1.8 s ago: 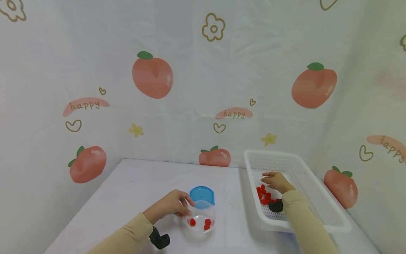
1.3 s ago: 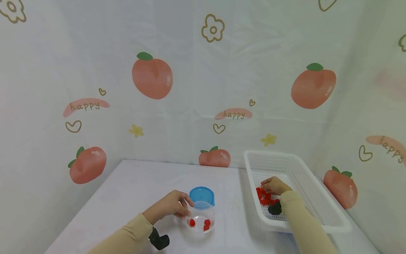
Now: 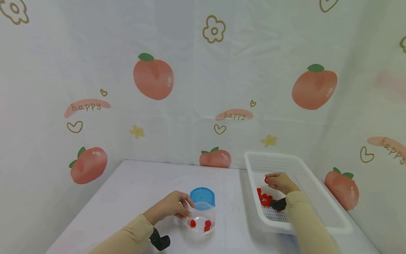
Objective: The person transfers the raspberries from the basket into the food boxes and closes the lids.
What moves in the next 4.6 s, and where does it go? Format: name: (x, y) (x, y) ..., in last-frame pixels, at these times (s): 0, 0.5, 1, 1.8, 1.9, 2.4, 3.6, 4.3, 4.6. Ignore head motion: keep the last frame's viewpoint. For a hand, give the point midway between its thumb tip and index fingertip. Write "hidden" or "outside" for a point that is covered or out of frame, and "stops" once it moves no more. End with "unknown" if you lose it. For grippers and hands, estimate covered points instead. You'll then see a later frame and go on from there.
red raspberry: (266, 180) (267, 167) (262, 154) (241, 165) (238, 169) (220, 196) (211, 212) (210, 212) (198, 218)
right hand: (265, 181) (267, 167) (262, 154) (239, 168) (235, 172) (216, 197) (207, 214) stops

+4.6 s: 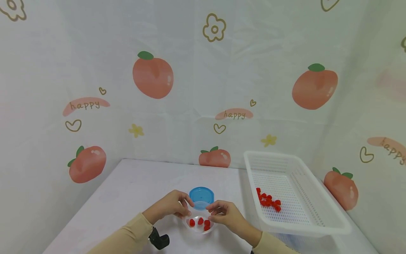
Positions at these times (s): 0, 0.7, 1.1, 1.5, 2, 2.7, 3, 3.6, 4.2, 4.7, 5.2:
right hand: (206, 215) (206, 214) (210, 205) (230, 178) (260, 156) (267, 172) (266, 179) (267, 195) (267, 198) (267, 199) (268, 196)

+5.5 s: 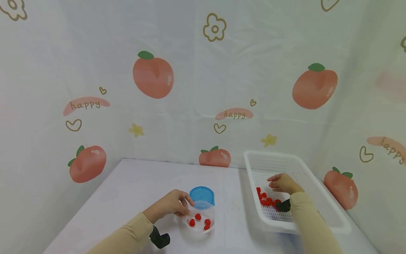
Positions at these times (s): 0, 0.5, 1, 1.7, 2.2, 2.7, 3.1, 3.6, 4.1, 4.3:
red raspberry: (271, 183) (266, 165) (249, 159) (221, 191) (209, 214) (206, 217) (206, 218) (204, 221) (201, 230) (201, 230)
right hand: (269, 185) (264, 166) (246, 160) (217, 193) (205, 215) (201, 219) stops

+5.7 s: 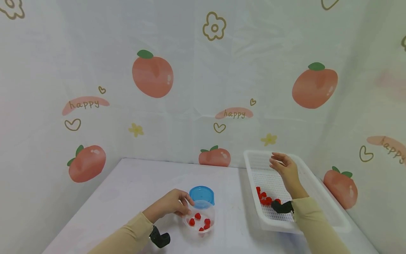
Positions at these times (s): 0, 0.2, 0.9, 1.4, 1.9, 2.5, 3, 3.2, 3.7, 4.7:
red raspberry: (263, 194) (263, 194) (263, 194) (263, 194) (263, 194) (264, 179) (269, 166) (269, 160) (264, 154) (233, 172)
right hand: (270, 158) (266, 164) (265, 192) (265, 197) (264, 199) (264, 184) (268, 168) (267, 163) (262, 156) (231, 176)

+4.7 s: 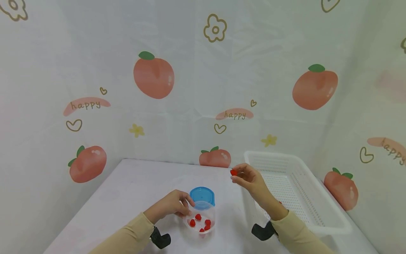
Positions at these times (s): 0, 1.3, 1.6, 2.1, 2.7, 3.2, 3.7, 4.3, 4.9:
red raspberry: (233, 172) (211, 208) (210, 209) (209, 210) (199, 226) stops
right hand: (231, 176) (207, 211) (207, 212) (206, 213) (206, 214) (206, 213) (215, 194) (254, 157) (259, 166)

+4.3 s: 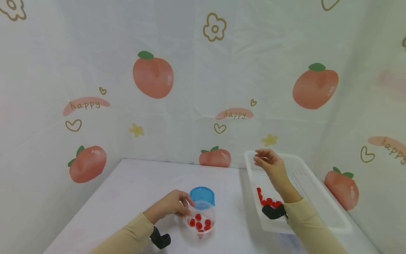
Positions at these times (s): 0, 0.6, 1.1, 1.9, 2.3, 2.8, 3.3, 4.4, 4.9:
red raspberry: (259, 190) (259, 190) (259, 190) (259, 189) (259, 189) (258, 175) (262, 162) (233, 173) (217, 195)
right hand: (254, 157) (259, 165) (257, 184) (258, 194) (259, 193) (257, 177) (261, 162) (231, 176) (215, 197)

